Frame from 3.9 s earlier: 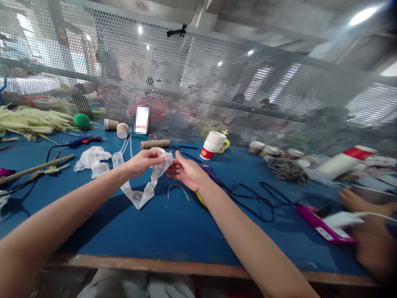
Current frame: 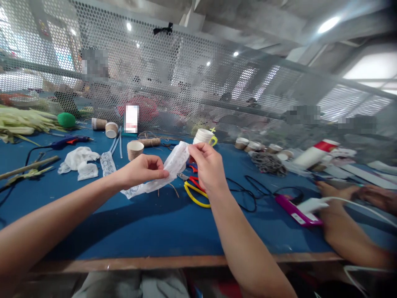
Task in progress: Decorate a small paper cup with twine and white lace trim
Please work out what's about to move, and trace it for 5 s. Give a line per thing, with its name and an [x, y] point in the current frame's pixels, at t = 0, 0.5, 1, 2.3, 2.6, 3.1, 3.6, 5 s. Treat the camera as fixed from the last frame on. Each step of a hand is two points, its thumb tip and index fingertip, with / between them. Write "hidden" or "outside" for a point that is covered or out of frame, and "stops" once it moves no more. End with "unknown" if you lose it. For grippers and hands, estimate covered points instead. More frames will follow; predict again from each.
white lace strip: [167, 171] [165, 175] [154, 179] [156, 182] [157, 184] [148, 178] [137, 179] [140, 174]
red and yellow scissors: [193, 185] [193, 185] [193, 185] [193, 185] [193, 185] [193, 185] [186, 189] [191, 194]
left hand: [171, 174]/[159, 175] [164, 176]/[157, 173] [169, 161]/[163, 167] [170, 168]/[173, 156] [170, 172]/[173, 153] [165, 163]/[162, 168] [150, 159]/[150, 163] [149, 146]/[152, 150]
right hand: [188, 146]/[189, 150] [183, 151]/[184, 154] [170, 158]/[172, 160] [175, 158]/[170, 163] [167, 161]/[169, 169] [189, 151]/[186, 157] [197, 188]/[191, 176] [213, 181]/[178, 195]

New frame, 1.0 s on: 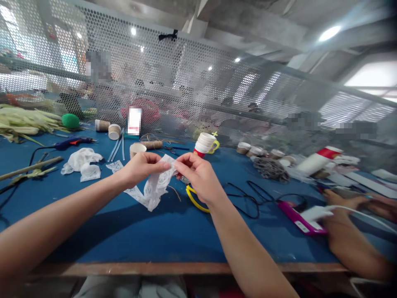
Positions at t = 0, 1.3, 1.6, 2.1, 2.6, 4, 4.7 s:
white lace strip: [158, 182] [160, 186] [160, 187] [151, 181] [141, 182] [143, 176] [144, 179]
left hand: [173, 165]/[166, 171] [174, 172]/[176, 159] [174, 176]/[176, 157] [168, 166]/[165, 172] [154, 162]/[153, 166] [153, 149]/[155, 153] [157, 157]/[158, 163]
right hand: [174, 162]/[176, 164] [179, 162]/[174, 166] [171, 165]/[172, 172] [192, 155]/[188, 161] [199, 192]/[193, 180] [217, 186]/[181, 199] [212, 186]/[178, 201]

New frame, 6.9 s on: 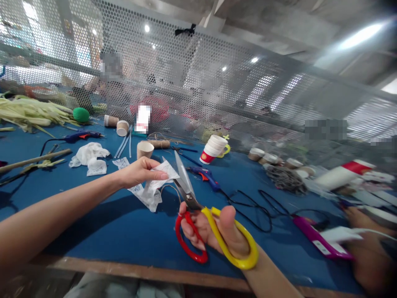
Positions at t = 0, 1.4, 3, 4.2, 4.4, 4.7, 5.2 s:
white lace strip: [153, 187] [153, 191] [198, 171] [146, 186] [136, 204] [138, 210] [146, 199]
red and yellow scissors: [199, 214] [197, 214] [212, 218] stops
short piece of twine: [172, 186] [172, 186] [172, 186] [172, 186] [170, 187] [165, 177] [163, 162]
left hand: [168, 178]/[163, 184] [169, 187]/[164, 192] unknown
right hand: [229, 204]/[184, 216] [214, 202]/[185, 219] [232, 150]/[226, 154] [179, 176]/[182, 180] [174, 192]/[178, 194] [172, 180]/[174, 185] [159, 178]/[157, 192]

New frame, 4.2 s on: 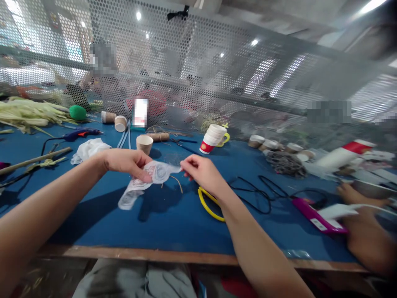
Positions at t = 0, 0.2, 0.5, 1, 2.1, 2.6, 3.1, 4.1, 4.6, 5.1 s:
white lace strip: [148, 176] [139, 194] [142, 199] [149, 188] [155, 175] [154, 176] [154, 176] [159, 178] stops
short piece of twine: [174, 178] [171, 177] [167, 168] [163, 154] stops
left hand: [154, 186]/[154, 184] [149, 200]/[148, 198] [152, 205]/[150, 202] [156, 190]/[154, 188] [132, 167]/[132, 169] [130, 169]/[130, 171] [131, 169]/[130, 172] [159, 191]/[158, 171] [158, 187]/[159, 170] [132, 167]/[132, 169]
right hand: [180, 165]/[183, 169] [176, 182]/[179, 183] [173, 171]/[175, 175] [160, 168]/[159, 182] [181, 178]/[179, 180] [182, 182]/[180, 184] [182, 179]/[181, 183] unknown

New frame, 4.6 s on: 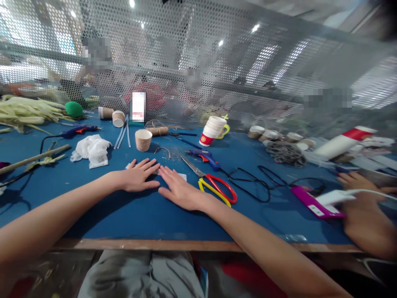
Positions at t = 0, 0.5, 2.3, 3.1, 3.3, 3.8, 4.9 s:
white lace strip: [159, 171] [157, 172] [147, 148] [147, 150] [147, 151] [148, 150] [149, 142]
left hand: [158, 181]/[159, 164] [132, 162]/[132, 164] [134, 119]/[132, 124] [150, 144]/[148, 147] [150, 145]/[147, 148] [147, 143]/[146, 146] [141, 133]/[145, 141]
right hand: [159, 186]/[160, 168] [180, 175]/[182, 176] [152, 161]/[153, 162] [150, 163]/[152, 163] [151, 157]/[152, 160] [146, 146]/[149, 151] [147, 138]/[150, 140]

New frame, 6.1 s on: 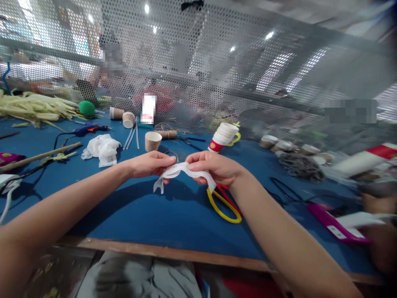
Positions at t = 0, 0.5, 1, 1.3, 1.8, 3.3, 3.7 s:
white lace strip: [182, 169] [181, 187] [181, 187] [180, 186] [180, 188] [166, 181] [163, 180]
left hand: [178, 158]/[173, 172] [177, 177]/[160, 182] [172, 180]/[162, 184] [169, 179]/[162, 182] [159, 178]/[153, 178] [158, 168]/[163, 168] [157, 172]/[161, 169]
right hand: [188, 168]/[186, 167] [190, 190]/[188, 188] [188, 190]/[187, 190] [188, 190]/[188, 189] [186, 192]/[187, 192] [165, 192]/[163, 171] [162, 195]/[161, 174]

